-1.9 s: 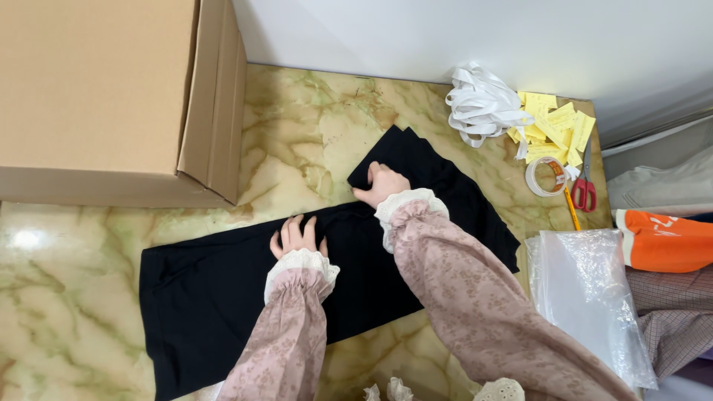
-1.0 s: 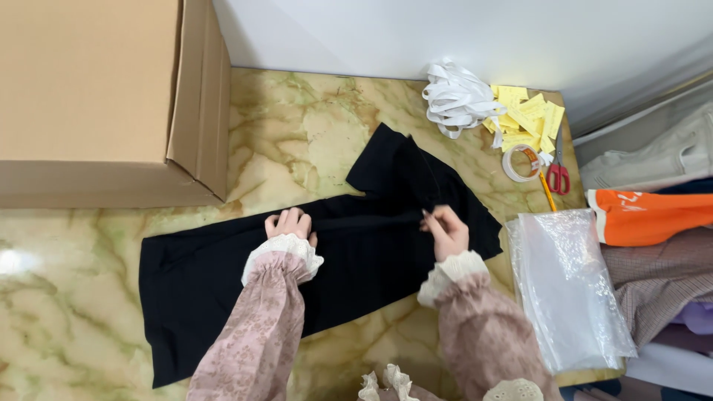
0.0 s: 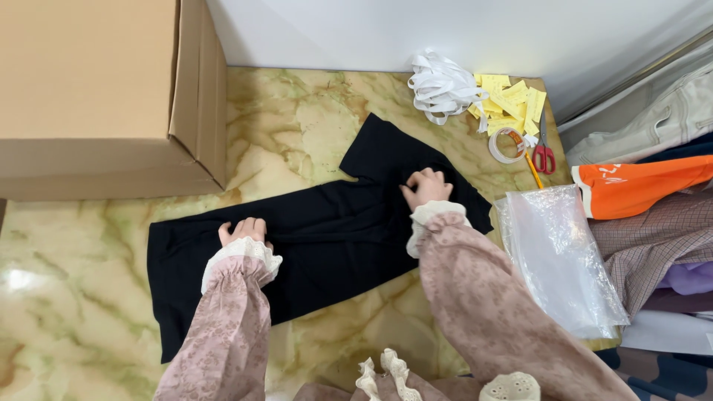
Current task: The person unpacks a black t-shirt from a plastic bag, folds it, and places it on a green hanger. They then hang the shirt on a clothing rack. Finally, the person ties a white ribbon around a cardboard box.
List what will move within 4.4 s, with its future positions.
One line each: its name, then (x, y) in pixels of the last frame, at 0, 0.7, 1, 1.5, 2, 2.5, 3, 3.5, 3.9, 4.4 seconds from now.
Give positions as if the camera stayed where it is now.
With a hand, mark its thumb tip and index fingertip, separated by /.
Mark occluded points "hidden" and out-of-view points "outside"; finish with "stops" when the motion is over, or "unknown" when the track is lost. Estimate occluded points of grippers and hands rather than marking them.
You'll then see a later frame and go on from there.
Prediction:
black printed t-shirt: (329, 239) (350, 257) (352, 287) (358, 316) (365, 297) (348, 284) (380, 283) (330, 250) (395, 306) (405, 344)
left hand: (264, 247)/(262, 234) (239, 313)/(232, 305) (261, 396)/(255, 392) outside (352, 303)/(339, 271) (304, 268)/(285, 237) (393, 232)/(379, 203) (451, 189)/(455, 204) (424, 228)/(426, 220) (424, 293)/(422, 284)
right hand: (403, 189)/(411, 187) (504, 254)/(510, 256) (516, 309)/(521, 313) (537, 378)/(535, 384) (467, 308)/(476, 283) (480, 274)/(498, 255) (466, 261)/(474, 262) (474, 272)/(485, 269) (486, 285)/(498, 279) (517, 323)/(529, 315)

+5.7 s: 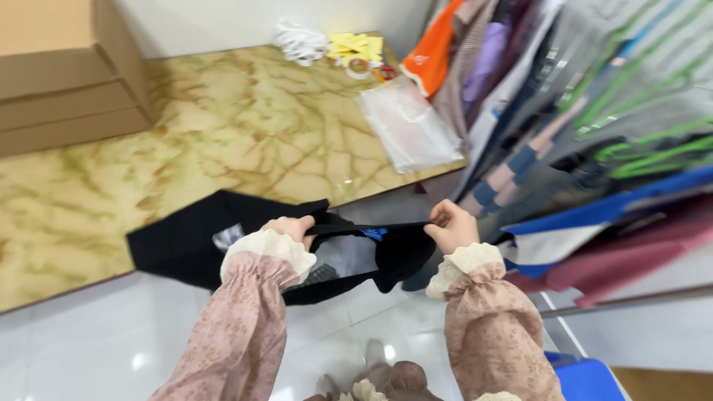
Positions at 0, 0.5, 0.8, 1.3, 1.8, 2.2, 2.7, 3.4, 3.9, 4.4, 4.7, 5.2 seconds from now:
black printed t-shirt: (329, 254) (441, 279) (478, 280) (480, 264) (449, 281) (465, 285) (451, 280) (394, 276) (358, 283) (344, 300) (346, 305) (345, 310)
green plastic hanger: (668, 159) (668, 159) (668, 159) (668, 159) (692, 132) (694, 144) (694, 156) (475, 227) (443, 210) (480, 218) (459, 220) (427, 232)
left hand: (313, 240)/(312, 236) (387, 236)/(384, 235) (425, 237)/(424, 236) (462, 232)/(462, 231) (436, 236)/(433, 234) (440, 237)/(435, 239) (440, 233)/(438, 230) (377, 214)/(376, 209) (335, 221)/(341, 212) (318, 230)/(320, 220) (315, 235)/(318, 226) (319, 248)/(316, 245)
right hand: (430, 229)/(433, 220) (499, 245)/(504, 237) (534, 244)/(536, 234) (659, 176)/(685, 149) (679, 132)/outside (704, 140)/(710, 136) (707, 161)/outside (486, 230)/(491, 224) (488, 231)/(479, 219) (543, 248)/(524, 235) (521, 250)/(505, 237) (488, 254)/(477, 247)

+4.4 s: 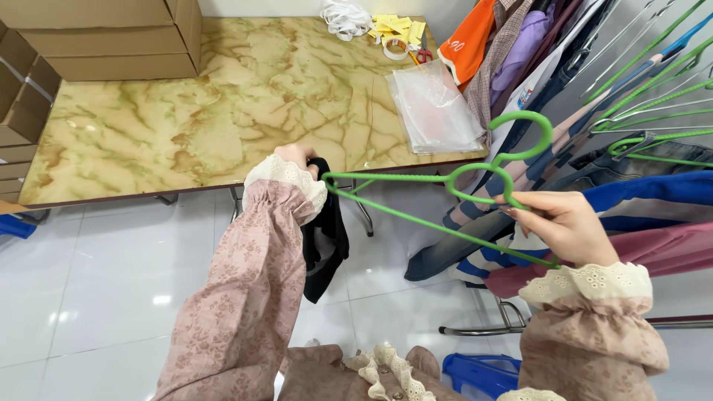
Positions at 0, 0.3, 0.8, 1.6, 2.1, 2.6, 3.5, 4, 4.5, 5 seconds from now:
black printed t-shirt: (324, 239) (326, 245) (321, 244) (338, 234) (353, 228) (348, 234) (343, 227) (355, 224) (354, 234) (362, 236)
green plastic hanger: (474, 195) (452, 194) (418, 196) (402, 191) (398, 192) (383, 160) (345, 167) (326, 176) (329, 187) (322, 202)
left hand: (311, 170)/(317, 164) (307, 174)/(313, 170) (306, 182)/(306, 182) (349, 177)/(344, 179) (375, 180)/(372, 179) (359, 167)/(354, 168) (324, 177)/(321, 172) (311, 193)/(311, 183) (317, 196)/(318, 192) (309, 211)/(310, 201)
right hand: (512, 213)/(497, 199) (489, 211)/(477, 197) (455, 206)/(444, 197) (437, 197)/(428, 191) (422, 201)/(417, 194) (435, 190)/(432, 177) (425, 205)/(426, 207) (437, 188)/(443, 196) (442, 190)/(449, 198) (456, 185)/(462, 195)

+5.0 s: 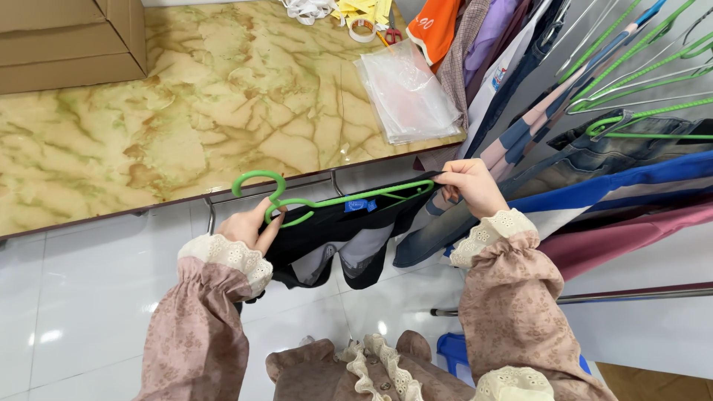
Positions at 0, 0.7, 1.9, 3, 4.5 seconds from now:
black printed t-shirt: (340, 243) (359, 222) (363, 222) (417, 227) outside
green plastic hanger: (292, 212) (340, 193) (401, 161) (426, 181) outside
left hand: (279, 222)/(280, 211) (328, 205)/(331, 203) (270, 181)/(265, 172) (383, 221)/(371, 225) outside
right hand: (434, 178)/(441, 189) (394, 194)/(404, 210) (441, 190)/(448, 201) (577, 167)/(579, 161) (666, 206)/(683, 225)

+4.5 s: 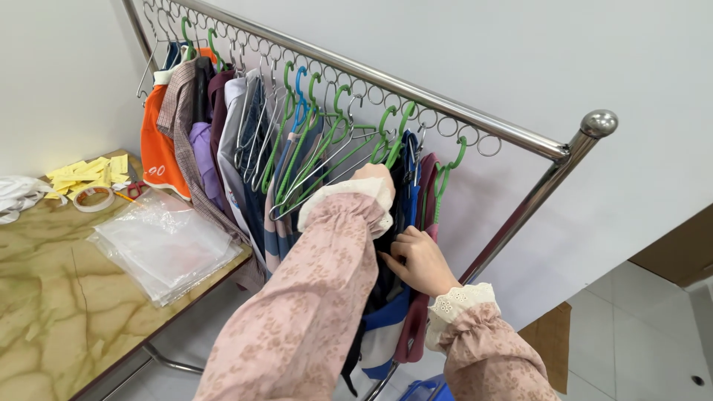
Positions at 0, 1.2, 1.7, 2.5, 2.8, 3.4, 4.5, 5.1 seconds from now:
black printed t-shirt: (390, 239) (298, 323) stops
green plastic hanger: (393, 150) (323, 202) hidden hidden hidden hidden hidden hidden
left hand: (373, 181)/(377, 187) (163, 350)/(158, 348) outside outside unknown
right hand: (382, 255)/(400, 263) (233, 293)/(229, 290) outside outside outside unknown

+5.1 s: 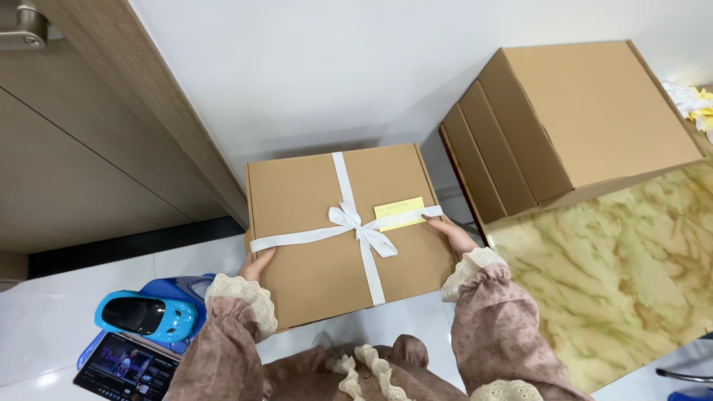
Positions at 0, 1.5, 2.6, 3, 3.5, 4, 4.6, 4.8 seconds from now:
cardboard box tied with white ribbon: (351, 228) outside outside outside outside (707, 225) (683, 194) (683, 192)
left hand: (301, 240)/(266, 238) outside outside outside/(647, 347) (652, 265)/(607, 255) (662, 224)/(617, 221) (664, 206)/(618, 196) (677, 202)/(643, 184)
right hand: (416, 219)/(427, 209) outside/(580, 384) outside outside outside outside outside outside

